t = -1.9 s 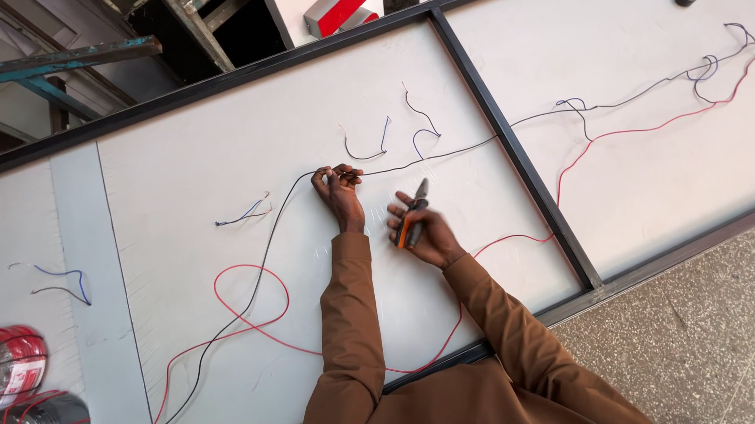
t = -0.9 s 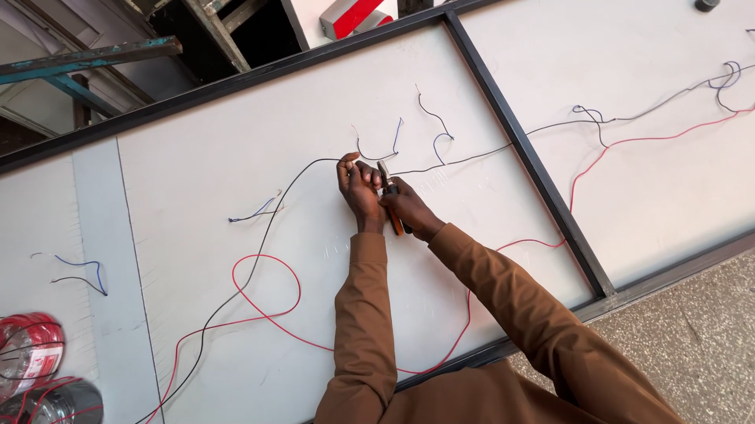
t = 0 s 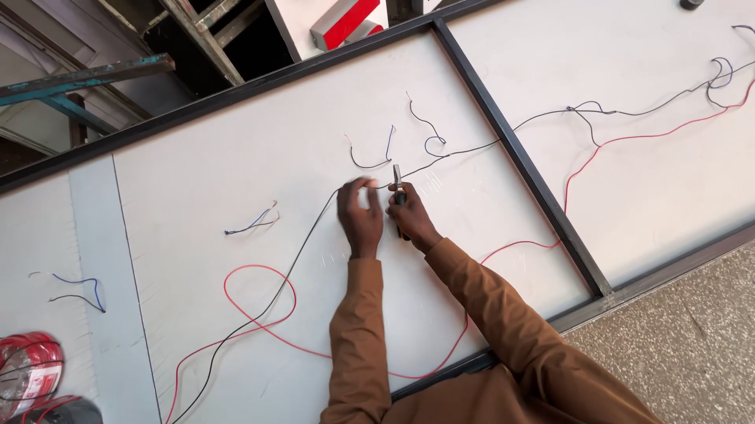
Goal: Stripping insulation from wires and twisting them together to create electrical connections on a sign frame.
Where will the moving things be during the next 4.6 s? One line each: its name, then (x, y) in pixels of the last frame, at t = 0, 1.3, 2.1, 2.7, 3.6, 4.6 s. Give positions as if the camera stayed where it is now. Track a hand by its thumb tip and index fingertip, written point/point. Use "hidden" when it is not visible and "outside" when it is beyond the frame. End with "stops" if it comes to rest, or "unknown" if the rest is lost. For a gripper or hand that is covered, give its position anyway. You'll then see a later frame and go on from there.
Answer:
pliers with black and orange handles: (400, 198) (429, 251) stops
long black wire: (380, 187) (385, 170) (395, 180) (385, 171) (401, 187) (403, 184)
left hand: (371, 182)/(371, 180) (382, 170)/(384, 174) (390, 184)/(391, 183) (381, 175)/(385, 172) (403, 189)/(404, 187) (406, 190)/(404, 188)
right hand: (387, 212)/(388, 190) (402, 196)/(396, 189) (424, 180)/(424, 163) (404, 176)/(383, 145) (417, 201)/(412, 196) (410, 181)/(408, 182)

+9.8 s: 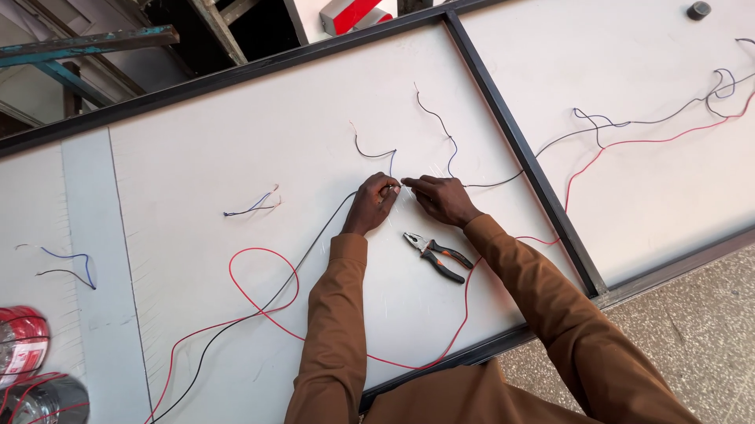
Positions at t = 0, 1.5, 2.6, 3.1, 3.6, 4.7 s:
right hand: (417, 192)/(405, 183) (409, 175)/(407, 174) (401, 185)/(404, 185) (403, 168)/(406, 168) (399, 181)/(399, 181) (405, 158)/(404, 173)

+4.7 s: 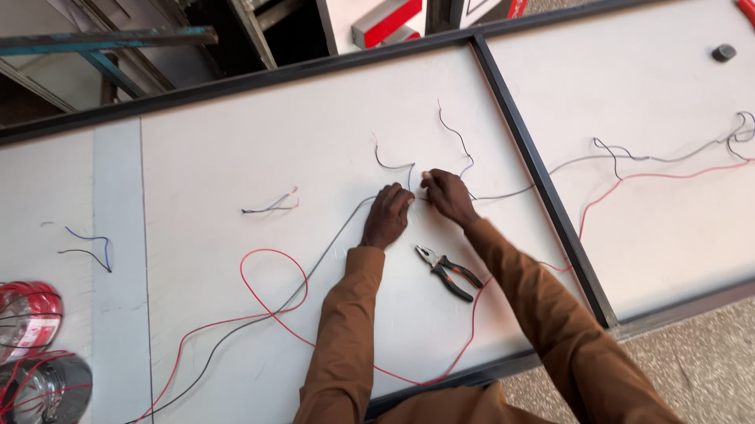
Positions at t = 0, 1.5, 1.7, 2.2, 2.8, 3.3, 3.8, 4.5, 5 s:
pliers with black and orange handles: (445, 270) (445, 270) (445, 270) (451, 273) (447, 257) (444, 186) (425, 186) (429, 183) (432, 175)
long black wire: (414, 197) (420, 201) (420, 203) (416, 199) (412, 194) (406, 184) (395, 199) (380, 200) (353, 196)
short blue and black wire lead: (413, 165) (416, 165) (416, 165) (418, 167) (430, 160) stops
left hand: (411, 199)/(412, 202) (417, 199)/(414, 203) (419, 201)/(415, 205) (419, 203)/(417, 198) (389, 215)/(390, 218) (389, 187)/(392, 177) (359, 186)/(373, 186) (300, 202)/(314, 204) (258, 211)/(270, 209)
right hand: (424, 173)/(421, 188) (429, 203)/(429, 198) (425, 208)/(430, 205) (427, 251)/(427, 233) (432, 261)/(442, 241) (431, 188)/(436, 173) (419, 197)/(418, 177) (417, 196)/(421, 180) (426, 189)/(431, 171)

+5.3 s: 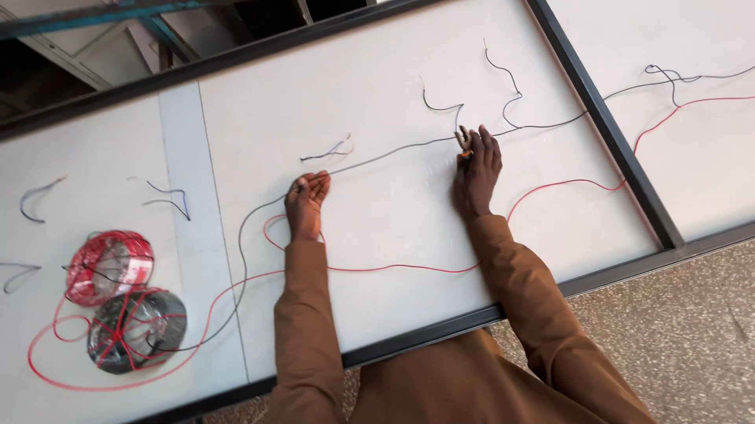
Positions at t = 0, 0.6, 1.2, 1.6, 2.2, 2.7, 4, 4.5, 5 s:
pliers with black and orange handles: (467, 154) (452, 175) (454, 178) (453, 176) (452, 179) (453, 182) (300, 215) (312, 219) (312, 222)
long black wire: (372, 160) (350, 165) (343, 163) (335, 165) (314, 200) (312, 204) (304, 199) (265, 180) (262, 187)
short blue and black wire lead: (327, 153) (323, 161) (312, 147) (319, 162) (300, 172) (303, 166) (266, 166) stops
left hand: (301, 176)/(313, 173) (308, 172)/(303, 158) (301, 163)/(304, 163) (285, 167)/(294, 171) (270, 196)/(278, 199) (272, 203)/(273, 200) (272, 209)/(278, 201) (221, 180)/(240, 184) (232, 180)/(244, 180)
right hand: (459, 157)/(468, 131) (445, 178)/(449, 156) (447, 183)/(451, 158) (447, 183)/(451, 158) (449, 187)/(451, 162) (449, 191)/(451, 164) (284, 214)/(287, 204) (297, 218)/(300, 202) (292, 233)/(298, 208)

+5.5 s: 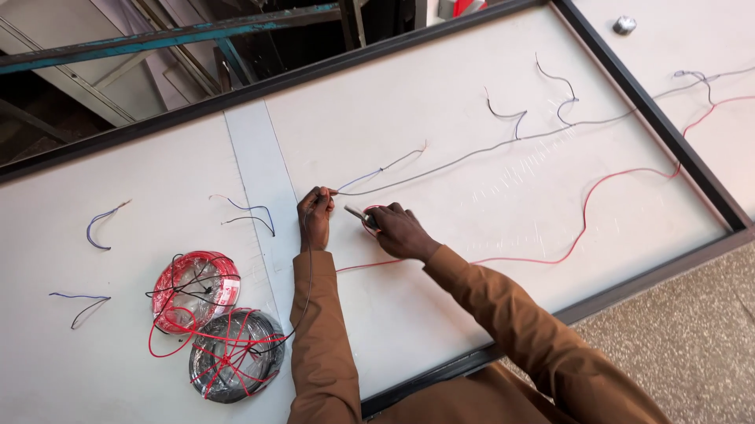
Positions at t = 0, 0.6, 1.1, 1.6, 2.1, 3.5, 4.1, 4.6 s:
pliers with black and orange handles: (369, 220) (362, 232) (358, 214) (356, 213) (363, 217) (382, 212) (393, 249) (393, 273)
long black wire: (352, 194) (352, 192) (354, 197) (351, 195) (361, 199) (378, 195) (366, 187) (369, 195)
left hand: (327, 187)/(331, 196) (329, 188)/(334, 196) (332, 192)/(339, 198) (331, 194)/(340, 194) (329, 193)/(345, 196) (367, 226)/(375, 229) (363, 192)/(364, 195) (367, 199)/(370, 204)
right hand: (378, 237)/(369, 222) (353, 237)/(351, 227) (350, 220)/(350, 210) (345, 219)/(343, 206) (355, 225)/(351, 214) (374, 218)/(371, 207) (399, 264)/(385, 236) (397, 197)/(401, 176)

